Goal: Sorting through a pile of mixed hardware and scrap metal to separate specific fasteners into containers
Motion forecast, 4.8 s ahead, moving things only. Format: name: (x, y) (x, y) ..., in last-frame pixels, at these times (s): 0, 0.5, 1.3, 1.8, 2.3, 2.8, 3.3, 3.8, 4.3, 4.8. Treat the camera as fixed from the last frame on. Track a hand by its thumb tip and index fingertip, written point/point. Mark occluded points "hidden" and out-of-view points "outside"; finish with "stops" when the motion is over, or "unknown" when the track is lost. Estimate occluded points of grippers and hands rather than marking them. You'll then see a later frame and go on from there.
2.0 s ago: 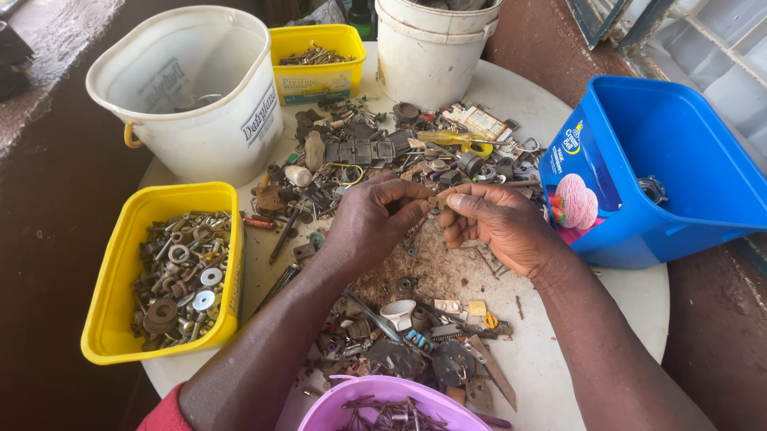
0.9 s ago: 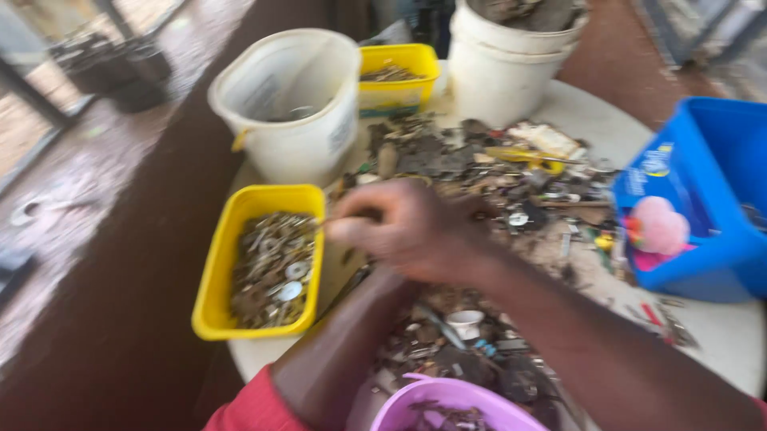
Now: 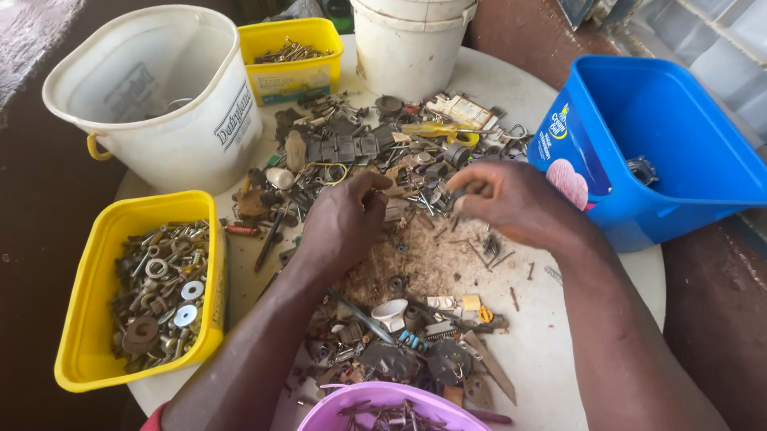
short silver pin: hidden hidden hidden hidden hidden (613, 93) (502, 151) (456, 197) hidden hidden
left hand: (387, 202)/(395, 186) (396, 221)/(400, 218) (395, 213)/(404, 220) (389, 197)/(403, 205) (397, 210)/(392, 205) (393, 198)/(389, 213) (386, 206)/(385, 213) (403, 207)/(410, 202) (411, 191)/(421, 181) (379, 192)/(388, 169)
right hand: (463, 207)/(450, 192) (447, 200)/(436, 196) (433, 229)/(432, 229) (452, 208)/(454, 207) (430, 222)/(434, 230) (603, 98)/(618, 101) (513, 153)/(491, 134) (450, 178)/(426, 176) (448, 164)/(444, 161) (673, 96)/(665, 84)

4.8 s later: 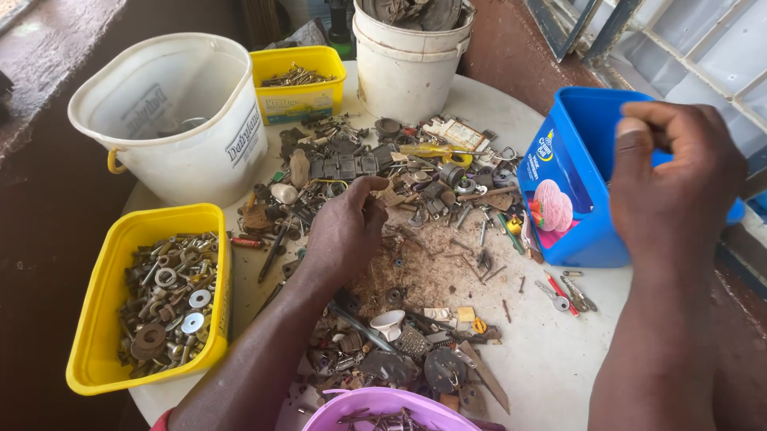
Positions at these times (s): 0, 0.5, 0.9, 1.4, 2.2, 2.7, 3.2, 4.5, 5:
small metal clip: hidden hidden (425, 205) (414, 220) (416, 211) (412, 208) (406, 203) hidden hidden
left hand: (376, 206)/(384, 185) (367, 208)/(382, 185) (393, 211)/(403, 194) (397, 217)/(406, 213) (409, 223)/(409, 213) (399, 204)/(410, 210) (399, 212)/(398, 211) (376, 202)/(385, 183) (377, 204)/(387, 185)
right hand: (636, 124)/(629, 113) (433, 216)/(433, 196) (438, 210)/(424, 192) (429, 217)/(414, 210) (425, 207)/(421, 209) (422, 202)/(413, 201) (414, 207)/(405, 195) (515, 154)/(500, 148) (461, 221)/(457, 220)

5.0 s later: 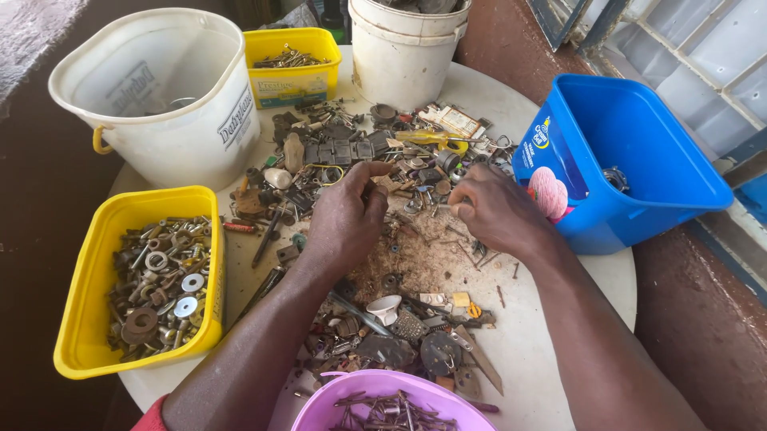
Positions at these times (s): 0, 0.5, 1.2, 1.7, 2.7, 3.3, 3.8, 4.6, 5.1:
right hand: (459, 208)/(456, 208) (454, 201)/(447, 190) (639, 127)/(645, 104) (472, 216)/(464, 211) (473, 200)/(467, 180) (493, 189)/(471, 183) (479, 210)/(467, 205) (639, 135)/(640, 116) (472, 195)/(452, 192)

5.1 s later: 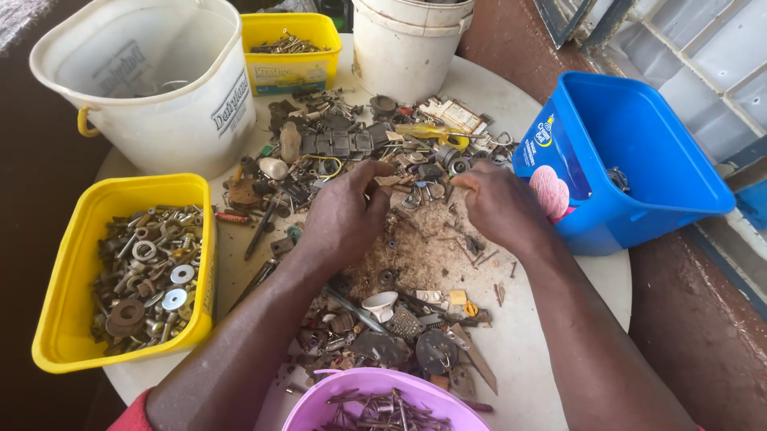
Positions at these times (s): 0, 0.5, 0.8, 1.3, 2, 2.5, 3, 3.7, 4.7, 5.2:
round metal knob: hidden hidden hidden hidden hidden hidden hidden (404, 223) (404, 225) (439, 190)
small silver cap: (451, 180) (441, 188) (457, 170) (422, 173) hidden hidden hidden hidden hidden hidden
left hand: (383, 189)/(390, 170) (386, 190)/(391, 172) (385, 189)/(391, 172) (373, 187)/(385, 167) (367, 185)/(372, 164) (394, 188)/(403, 183) (394, 187)/(403, 186) (394, 191)/(403, 182) (373, 195)/(390, 180) (370, 188)/(389, 169)
right hand: (473, 192)/(453, 188) (451, 201)/(445, 185) (463, 182)/(461, 165) (434, 179)/(426, 161) (385, 194)/(380, 183) (416, 195)/(399, 174) (425, 182)/(407, 184) (420, 180)/(413, 171) (399, 231)/(396, 219) (448, 182)/(424, 175)

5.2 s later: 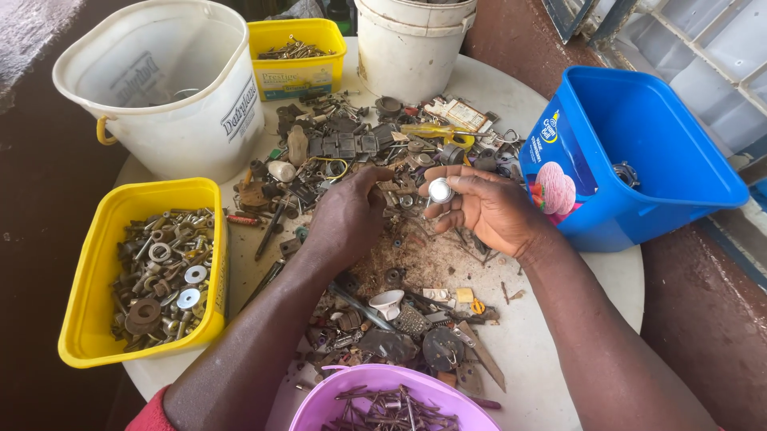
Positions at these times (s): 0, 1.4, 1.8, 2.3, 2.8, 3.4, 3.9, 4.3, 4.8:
round metal knob: (441, 189) (418, 358) stops
thick steel bolt: hidden hidden hidden hidden hidden (462, 160) (506, 183) (547, 205) (608, 237)
right hand: (450, 182)/(426, 175) (470, 185)/(468, 193) (431, 189)/(438, 201) (462, 181)/(462, 167) (429, 196)/(419, 193) (467, 157)/(446, 139) (406, 185)/(402, 183) (457, 158)/(450, 153) (561, 233)/(562, 235)

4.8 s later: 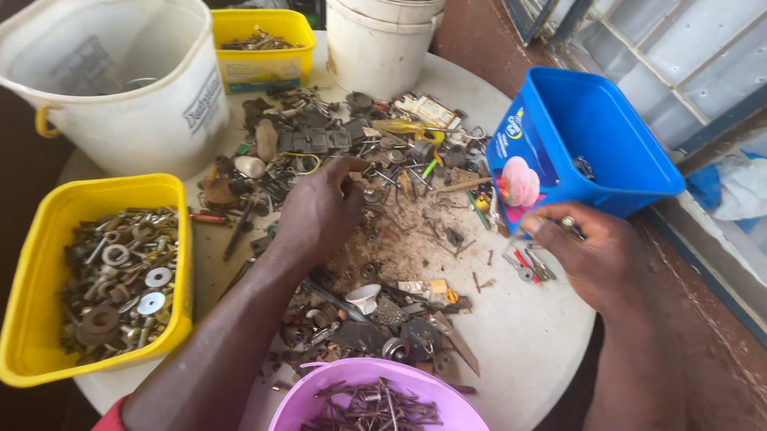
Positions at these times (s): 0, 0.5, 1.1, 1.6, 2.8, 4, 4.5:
wooden stick: (464, 186) (464, 186) (438, 189) (433, 214) (520, 287) stops
thick steel bolt: (570, 225) (553, 242) hidden hidden hidden (468, 227) (459, 198)
right hand: (529, 222)/(529, 224) (525, 242)/(521, 243) (448, 189)/(439, 193) (427, 201)/(423, 204) (442, 214)/(434, 214) (437, 235)/(435, 233) (456, 212)/(436, 189)

